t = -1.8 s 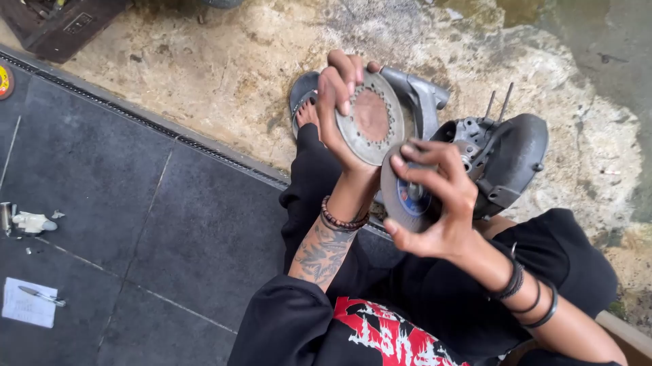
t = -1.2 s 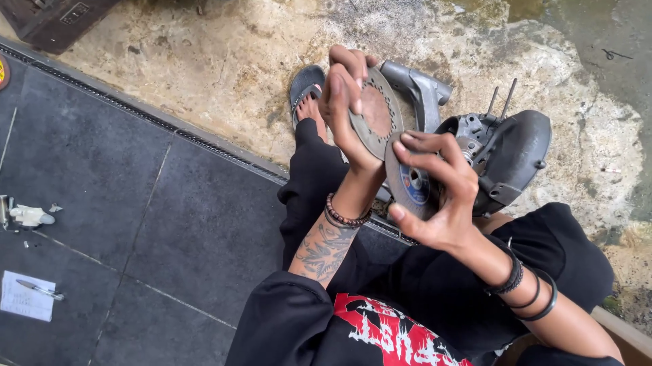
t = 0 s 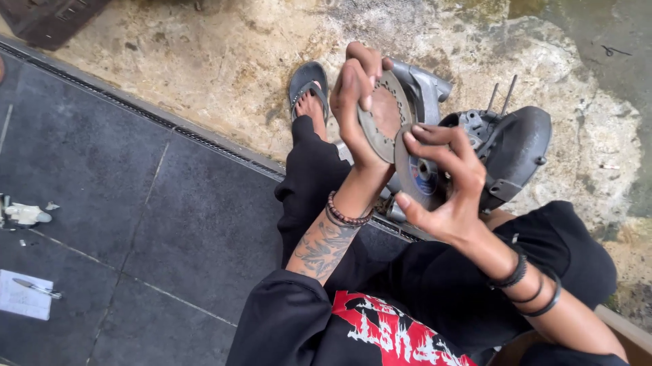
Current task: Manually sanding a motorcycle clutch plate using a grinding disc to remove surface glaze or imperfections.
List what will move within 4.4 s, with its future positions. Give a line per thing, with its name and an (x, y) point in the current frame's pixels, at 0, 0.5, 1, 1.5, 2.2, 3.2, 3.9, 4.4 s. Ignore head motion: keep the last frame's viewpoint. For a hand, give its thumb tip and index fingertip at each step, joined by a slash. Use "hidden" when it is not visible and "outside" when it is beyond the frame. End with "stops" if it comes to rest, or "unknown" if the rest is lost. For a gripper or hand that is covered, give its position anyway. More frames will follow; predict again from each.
steel clutch plate with toothed center hole: (384, 112) (383, 111) (379, 111) (378, 110) (389, 116) (481, 66) (486, 82) (477, 98)
dark grinding disc with blue label: (422, 172) (423, 172) (421, 171) (414, 175) (420, 182) (566, 157) (571, 170) (562, 172)
left hand: (351, 74)/(362, 105) (352, 73)/(357, 100) (347, 70)/(353, 98) (356, 86)/(364, 114) (372, 87)/(372, 116) (412, 66)/(435, 39) (413, 116)/(444, 96) (403, 146)/(446, 97)
right hand: (396, 195)/(406, 142) (396, 199)/(407, 141) (392, 200)/(405, 143) (397, 194)/(400, 145) (403, 210)/(404, 154) outside/(512, 82) outside/(499, 104) outside/(493, 120)

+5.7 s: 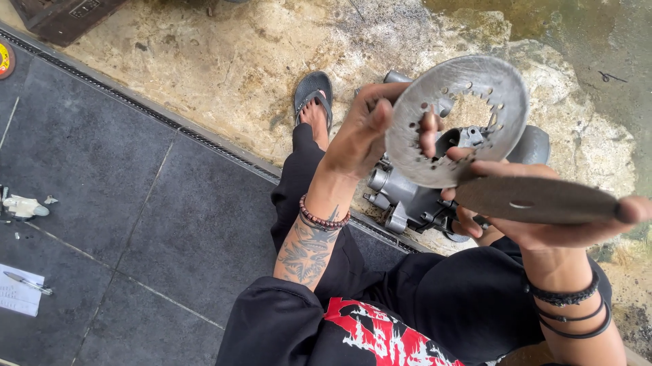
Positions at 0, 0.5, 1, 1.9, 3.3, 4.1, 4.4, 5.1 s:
steel clutch plate with toothed center hole: (457, 122) (454, 134) (506, 106) (425, 120) (415, 126) (429, 127) (464, 171) (466, 170)
dark grinding disc with blue label: (535, 201) (544, 212) (571, 190) (496, 173) (484, 207) (576, 157) (537, 161) (507, 107)
left hand: (386, 117)/(431, 102) (388, 97)/(435, 103) (437, 180)/(463, 133) (397, 121)/(443, 40) (382, 122)/(424, 62) (398, 95)/(454, 58) (469, 131)/(499, 132) (476, 123)/(481, 108)
right hand: (640, 202)/(478, 173) (608, 200)/(495, 155) (634, 185)/(533, 120) (443, 209)/(480, 143) (463, 255)/(461, 188) outside/(575, 99) (473, 188)/(524, 124) (500, 157)/(499, 144)

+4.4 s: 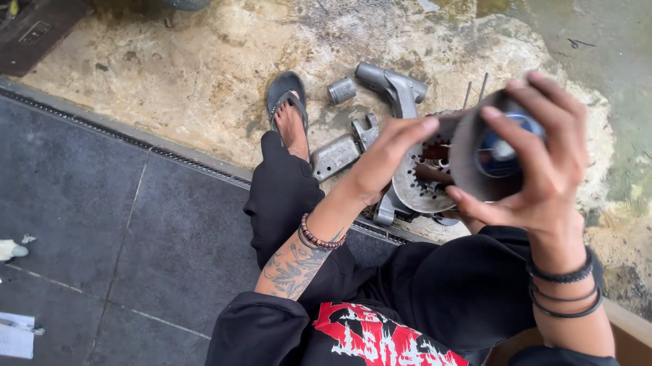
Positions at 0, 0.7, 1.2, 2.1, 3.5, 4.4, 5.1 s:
steel clutch plate with toothed center hole: (433, 165) (435, 164) (435, 164) (440, 131) (428, 149) (364, 124) (365, 122)
dark grinding disc with blue label: (502, 147) (469, 95) (483, 103) (545, 79) (513, 147) (426, 182) (452, 141)
left hand: (433, 124)/(464, 121) (438, 116)/(442, 99) (450, 132)/(449, 118) (411, 124)/(459, 106) (398, 114)/(454, 112) (340, 130)/(345, 67) (342, 139)/(342, 71)
right hand: (444, 180)/(486, 111) (468, 146)/(467, 132) (493, 143)/(486, 124) (528, 121)/(522, 113) (458, 190)/(488, 111) (388, 213)/(402, 160) (403, 176)/(427, 113)

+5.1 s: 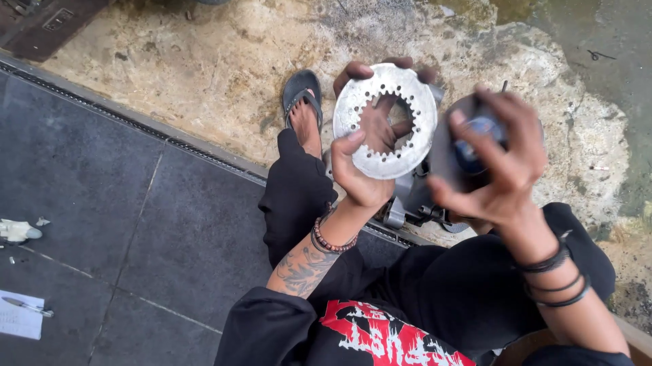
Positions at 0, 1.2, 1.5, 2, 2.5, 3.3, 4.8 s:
steel clutch plate with toothed center hole: (386, 121) (376, 123) (380, 125) (389, 125) (402, 125) (426, 124) (393, 121)
dark grinding disc with blue label: (474, 144) (440, 177) (441, 173) (456, 168) (525, 165) (496, 167) (447, 184)
left hand: (363, 138)/(367, 68) (336, 123)/(337, 104) (342, 127)/(345, 107) (337, 116)/(354, 98) (375, 143)/(387, 26) (380, 101)/(420, 53) (375, 122)/(375, 81)
right hand: (421, 177)/(450, 115) (397, 213)/(409, 167) (403, 204)/(414, 156) (418, 201)/(428, 153) (619, 155)/(522, 128) (459, 209)/(479, 139) (415, 212)/(427, 163)

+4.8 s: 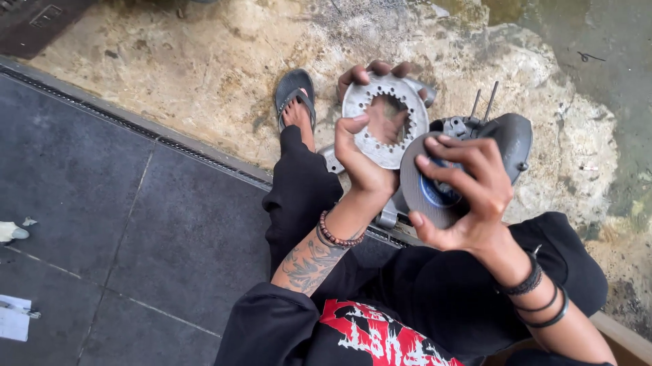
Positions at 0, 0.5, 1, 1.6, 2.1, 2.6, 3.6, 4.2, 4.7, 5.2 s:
steel clutch plate with toothed center hole: (385, 119) (387, 116) (433, 131) (481, 115) (490, 113) (473, 118) (504, 113) (493, 100) (521, 89) (484, 108)
dark grinding disc with blue label: (439, 181) (451, 192) (538, 220) (579, 185) (588, 173) (566, 172) (598, 164) (585, 161) (605, 162) (574, 169)
left hand: (367, 121)/(366, 79) (366, 115)/(367, 74) (407, 135)/(450, 43) (450, 113)/(456, 104) (444, 120)/(459, 107) (442, 120)/(435, 102) (451, 131)/(448, 102) (474, 149)/(475, 107) (453, 127)/(439, 75) (432, 109)/(411, 59)
right hand: (408, 210)/(419, 161) (424, 227)/(431, 176) (629, 220)/(470, 157) outside/(536, 126) outside/(554, 110) outside/(534, 120) outside/(608, 118) outside/(571, 89) outside/(592, 98) outside/(579, 110)

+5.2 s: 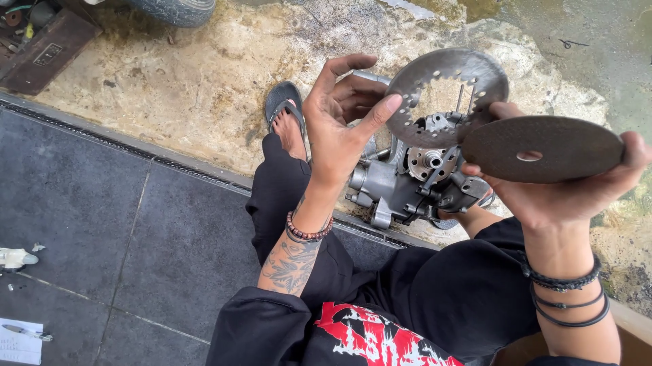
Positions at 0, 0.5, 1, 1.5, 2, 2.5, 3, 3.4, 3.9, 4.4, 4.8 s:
steel clutch plate with toothed center hole: (445, 100) (402, 126) (403, 129) (413, 130) (431, 117) (435, 104) (379, 105) (378, 119) (364, 125) (371, 125) (359, 141)
dark grinding disc with blue label: (540, 150) (487, 167) (492, 181) (493, 194) (499, 200) (462, 199) (463, 190) (443, 161) (415, 187) (434, 159) (428, 168)
left hand: (397, 105)/(371, 60) (408, 112)/(388, 72) (412, 117)/(407, 89) (395, 98)/(405, 88) (419, 116)/(404, 77) (397, 93)/(416, 57) (334, 87)/(387, 40) (336, 112)/(361, 56) (331, 125)/(337, 87) (335, 118)/(362, 58) (311, 107)/(331, 110)
right hand: (633, 134)/(538, 94) (560, 153)/(449, 132) (557, 181)/(452, 140) (558, 195)/(453, 157) (577, 216)/(467, 159) (473, 252)/(435, 168) (452, 244)/(442, 170) (403, 192)/(417, 142) (381, 225)/(384, 180) (398, 191)/(410, 144) (395, 203)/(400, 154)

